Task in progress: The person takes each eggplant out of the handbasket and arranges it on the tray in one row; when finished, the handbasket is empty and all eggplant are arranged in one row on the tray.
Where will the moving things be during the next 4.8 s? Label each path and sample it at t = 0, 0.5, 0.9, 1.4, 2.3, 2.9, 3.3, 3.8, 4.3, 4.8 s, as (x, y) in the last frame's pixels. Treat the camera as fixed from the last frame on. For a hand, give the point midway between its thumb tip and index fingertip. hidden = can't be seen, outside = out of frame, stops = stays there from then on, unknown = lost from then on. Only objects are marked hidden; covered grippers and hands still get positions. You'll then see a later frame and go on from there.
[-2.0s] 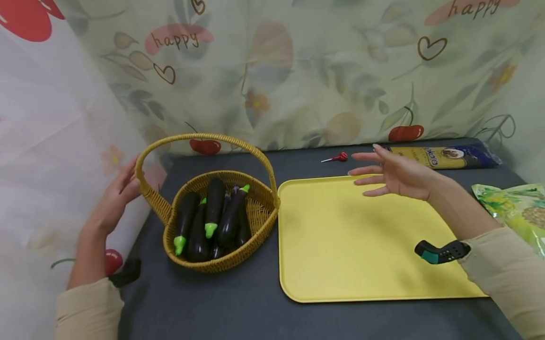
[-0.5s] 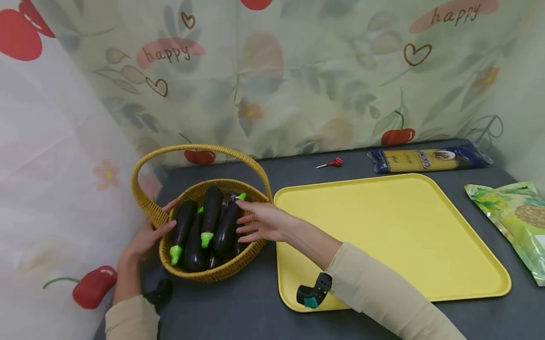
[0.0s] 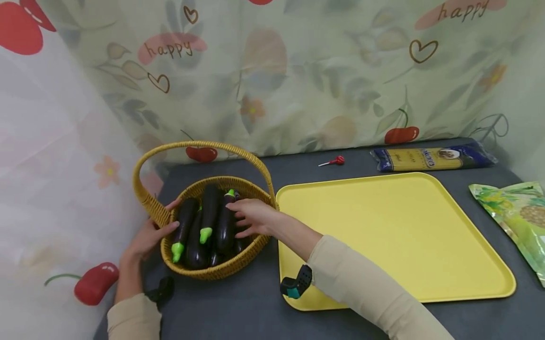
eggplant with green stem: (226, 224) (220, 224) (224, 216) (234, 224) (298, 199) (299, 200) (295, 217) (293, 225) (287, 228) (288, 228)
right hand: (233, 203) (224, 211) (229, 204) (240, 213) (300, 192) (301, 191) (295, 205) (291, 213) stops

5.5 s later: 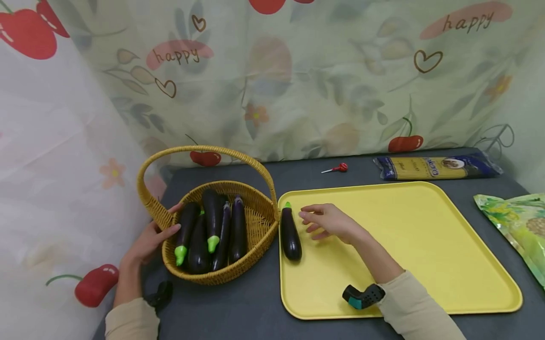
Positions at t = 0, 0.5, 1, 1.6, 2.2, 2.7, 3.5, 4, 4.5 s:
eggplant with green stem: (212, 217) (212, 217) (212, 217) (212, 217) (212, 217) (208, 215) (209, 212) (222, 231) (253, 247)
right hand: (300, 210) (279, 211) (241, 213) (232, 201) (221, 203) (217, 206) (217, 203) (232, 222) (256, 240)

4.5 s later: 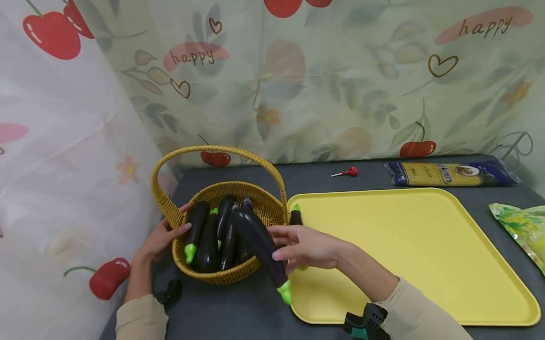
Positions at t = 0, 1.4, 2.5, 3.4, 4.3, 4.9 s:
eggplant with green stem: (261, 247) (316, 229) (314, 230) (313, 231) (311, 218) (311, 218)
right hand: (265, 240) (316, 218) (314, 215) (314, 214) (310, 211) (262, 215)

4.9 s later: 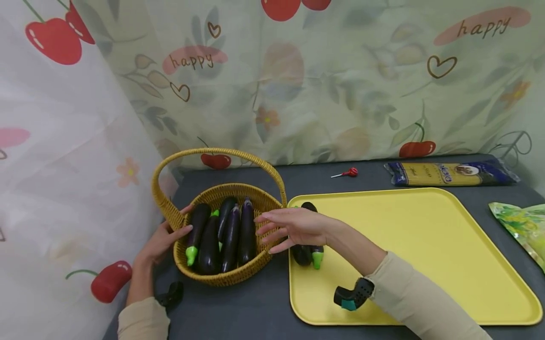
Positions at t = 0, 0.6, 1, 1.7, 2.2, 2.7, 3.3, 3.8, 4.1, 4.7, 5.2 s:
eggplant with purple stem: (247, 232) (247, 232) (248, 232) (248, 232) (244, 229) (232, 226) (259, 248) (295, 259) (315, 252) (346, 237) (344, 241)
right hand: (262, 217) (250, 203) (254, 202) (249, 207) (243, 203) (234, 192) (247, 211) (278, 224) (300, 219) (332, 209) (337, 214)

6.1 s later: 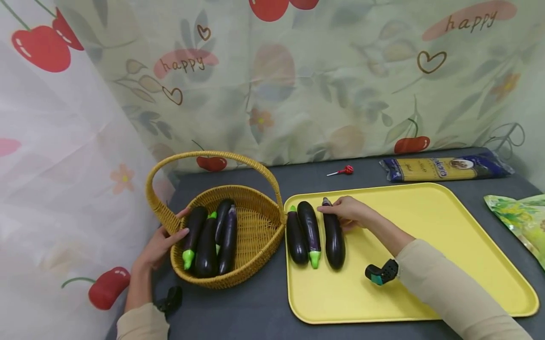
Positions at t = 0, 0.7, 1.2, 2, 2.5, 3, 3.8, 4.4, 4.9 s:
eggplant with purple stem: (333, 234) (329, 236) (329, 234) (323, 221) stops
right hand: (324, 210) (320, 210) (320, 209) (328, 195) (293, 217) (251, 218) (238, 214) (230, 220) (226, 223)

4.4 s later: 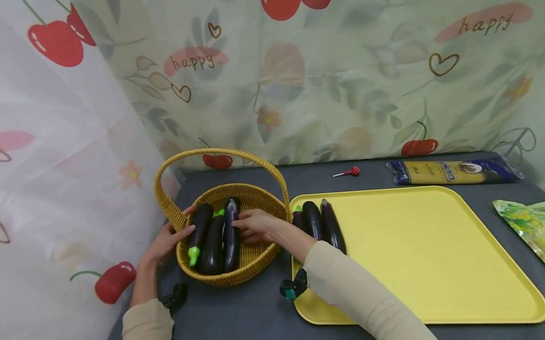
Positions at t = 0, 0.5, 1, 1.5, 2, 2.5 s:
eggplant with purple stem: (232, 236) (229, 235) (228, 233) (234, 225) (262, 246) (328, 258)
right hand: (236, 218) (232, 221) (228, 221) (233, 205) (255, 223) (316, 237)

